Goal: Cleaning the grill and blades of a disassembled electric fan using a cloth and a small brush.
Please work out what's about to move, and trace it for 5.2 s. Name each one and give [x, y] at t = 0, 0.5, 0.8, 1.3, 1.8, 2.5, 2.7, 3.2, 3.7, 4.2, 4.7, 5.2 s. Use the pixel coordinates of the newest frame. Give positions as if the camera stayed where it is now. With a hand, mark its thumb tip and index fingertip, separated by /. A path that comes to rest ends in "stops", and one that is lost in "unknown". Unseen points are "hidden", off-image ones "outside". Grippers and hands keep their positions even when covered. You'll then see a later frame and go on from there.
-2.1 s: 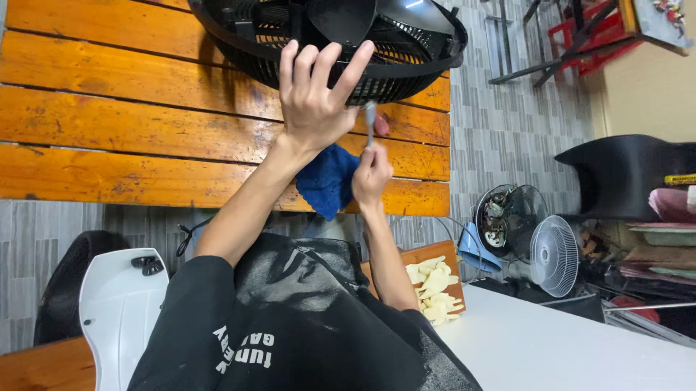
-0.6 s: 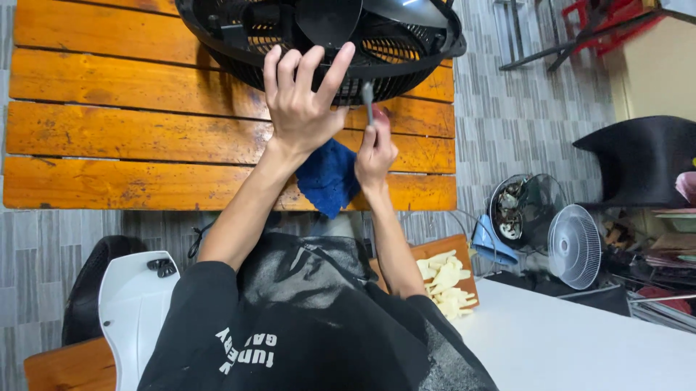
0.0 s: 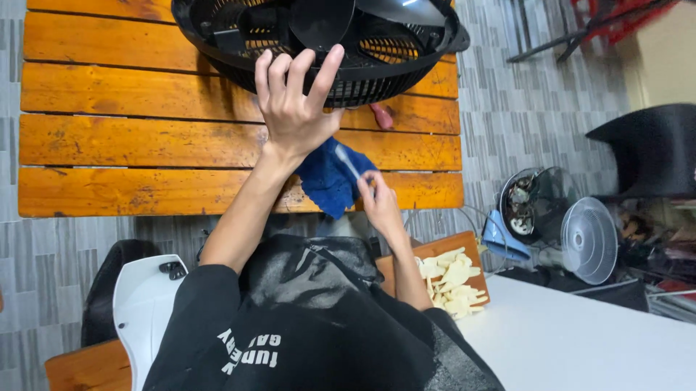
black fan head with grill and blades: [315, 38] [324, 52] [328, 63] [329, 39] [315, 38] [282, 54] [287, 55] [289, 61] [292, 63] [306, 59] [310, 63] [310, 68]
light blue toothbrush: [352, 168] [348, 182] [352, 185] [379, 110] [376, 111] [402, 119] [373, 175] [385, 170] [363, 125] [347, 151] [341, 151] [345, 146]
left hand: [337, 81]/[335, 50] [346, 79]/[338, 54] [344, 81]/[342, 55] [344, 88]/[338, 61] [265, 78]/[226, 49] [256, 117]/[212, 80] [279, 118]/[236, 83] [276, 117]/[232, 85] [272, 127]/[239, 94] [265, 126]/[222, 94] [272, 134]/[223, 99] [282, 132]/[237, 99]
right hand: [360, 182]/[361, 184] [354, 192]/[361, 200] [358, 195]/[362, 198] [383, 104]/[393, 107] [376, 101]/[393, 107] [408, 139]/[402, 140] [382, 189]/[380, 187] [391, 187]/[390, 179] [366, 147]/[368, 130] [350, 166]/[349, 154] [347, 166]/[346, 151] [349, 159]/[353, 144]

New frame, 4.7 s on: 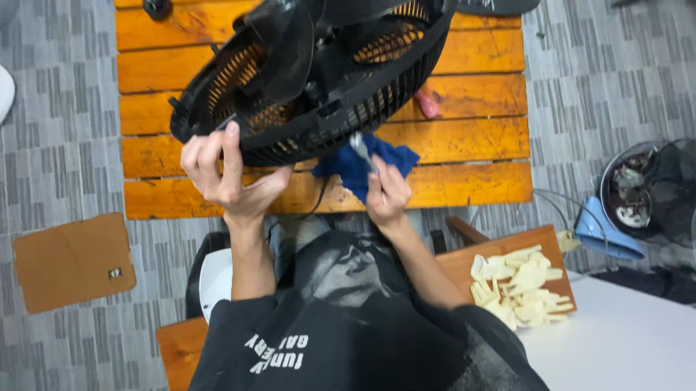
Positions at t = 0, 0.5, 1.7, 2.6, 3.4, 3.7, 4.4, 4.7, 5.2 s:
black fan head with grill and blades: [315, 76] [315, 81] [312, 83] [312, 89] [310, 104] [308, 98] [306, 100] [297, 102] [306, 103]
light blue toothbrush: [367, 156] [369, 151] [340, 175] [325, 177] [367, 197] [349, 181] [331, 171] [393, 168] [387, 170]
left hand: [288, 150]/[232, 127] [296, 147]/[244, 125] [258, 164]/[210, 156] [261, 162]/[212, 156] [265, 164]/[211, 161] [255, 162]/[207, 159] [250, 162]/[206, 159] [259, 157]/[206, 159] [266, 163]/[215, 159]
right hand: [373, 172]/[371, 155] [374, 164]/[379, 148] [352, 188]/[347, 177] [337, 186]/[333, 174] [386, 213]/[380, 203] [360, 194]/[356, 183] [346, 182]/[341, 172] [406, 189]/[403, 177] [398, 189]/[393, 173]

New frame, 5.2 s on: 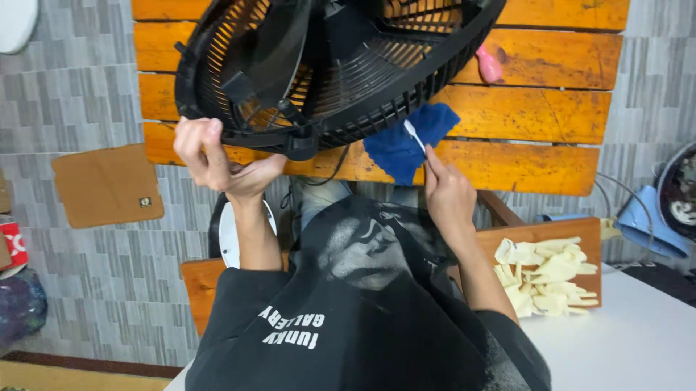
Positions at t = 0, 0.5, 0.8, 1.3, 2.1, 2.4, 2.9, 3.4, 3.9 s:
black fan head with grill and blades: [332, 60] [335, 57] [335, 45] [334, 47] [334, 46] [330, 45] [331, 43] [323, 35] [305, 22]
light blue toothbrush: [419, 142] [383, 150] [364, 138] [369, 152] [372, 149] [368, 152] [385, 131] [395, 141] [427, 128]
left hand: [280, 130]/[219, 124] [270, 130]/[211, 123] [255, 131]/[204, 119] [259, 123]/[204, 119] [269, 127]/[208, 124] [266, 127]/[204, 127] [263, 128]/[210, 118] [250, 123]/[197, 119] [238, 115]/[162, 114]
right hand: [428, 166]/[426, 147] [397, 171]/[398, 159] [382, 155]/[378, 144] [385, 167]/[379, 156] [384, 164]/[382, 154] [381, 166]/[378, 156] [394, 143]/[391, 133] [407, 157]/[406, 145] [431, 153]/[434, 135]

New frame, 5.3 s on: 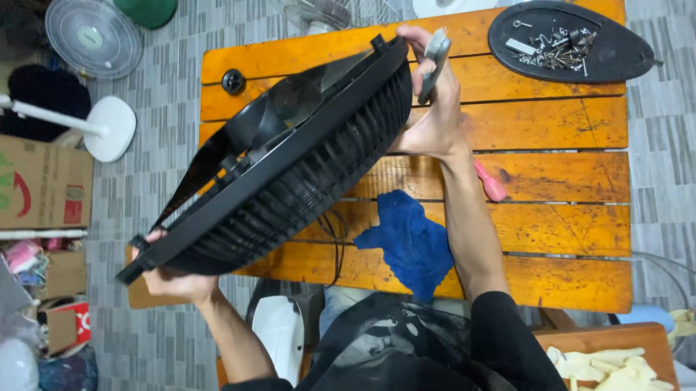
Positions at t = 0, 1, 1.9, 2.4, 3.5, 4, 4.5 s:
black fan head with grill and blades: [281, 165] [248, 170] [254, 177] [259, 186] hidden hidden hidden
light blue toothbrush: [431, 74] [405, 74] [397, 94] [390, 122] hidden hidden hidden
left hand: [144, 258]/[154, 239] [209, 238]/[203, 222] [220, 228]/[197, 222] [224, 240]/[199, 242] [217, 247]/[207, 249] [210, 249]/[219, 256] [228, 261]/[223, 258]
right hand: [373, 123]/[418, 96] [349, 132]/[384, 57] [346, 131]/[382, 54] [353, 147]/[403, 129] unknown

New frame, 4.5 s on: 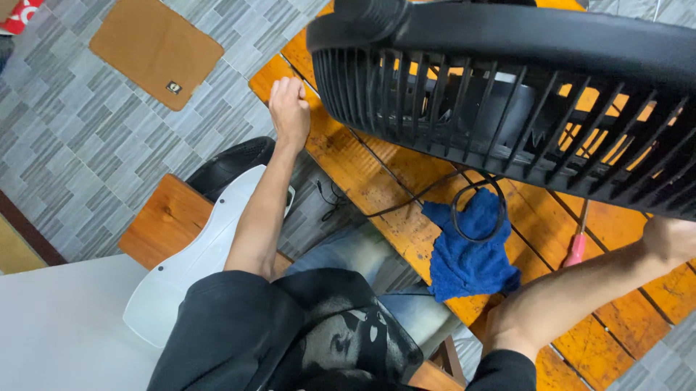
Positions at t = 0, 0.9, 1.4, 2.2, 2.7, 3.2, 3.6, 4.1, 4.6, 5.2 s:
black fan head with grill and blades: hidden [498, 106] [509, 110] [503, 141] [489, 162] [474, 186] [461, 207] [493, 207] [481, 226] [507, 241]
light blue toothbrush: hidden outside outside outside outside [597, 323] [604, 370] stops
blue cloth: [471, 250] [471, 250] [471, 250] [471, 250] [471, 250] [471, 250] [471, 250] [495, 273] [523, 300] [539, 303]
left hand: [299, 107]/[300, 100] [329, 81]/[317, 97] [329, 79]/[326, 90] unknown

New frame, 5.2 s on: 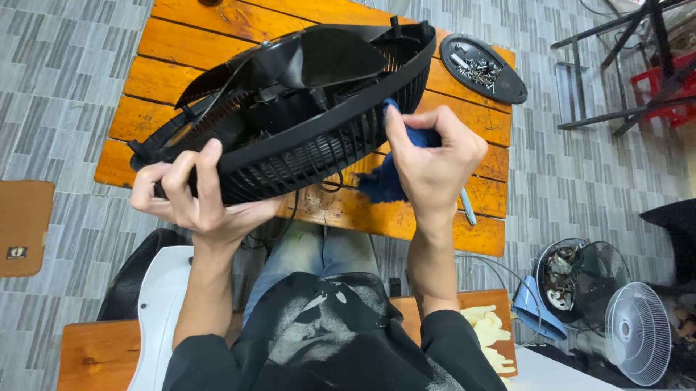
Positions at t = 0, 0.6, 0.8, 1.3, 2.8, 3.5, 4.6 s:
blue cloth: [391, 168] [405, 159] [374, 168] [373, 181] [384, 139] [372, 163] [363, 208]
left hand: [263, 169]/[224, 134] [262, 183]/[229, 144] [256, 183]/[222, 144] [250, 181]/[218, 148] [261, 151]/[181, 120] [268, 163]/[179, 135] [273, 176]/[188, 160]
right hand: [395, 108]/[402, 119] [427, 116]/[429, 110] [385, 128]/[391, 114] [382, 138]/[386, 120] [394, 75]/[402, 86] [373, 128]/[384, 114] [367, 129]/[366, 127]

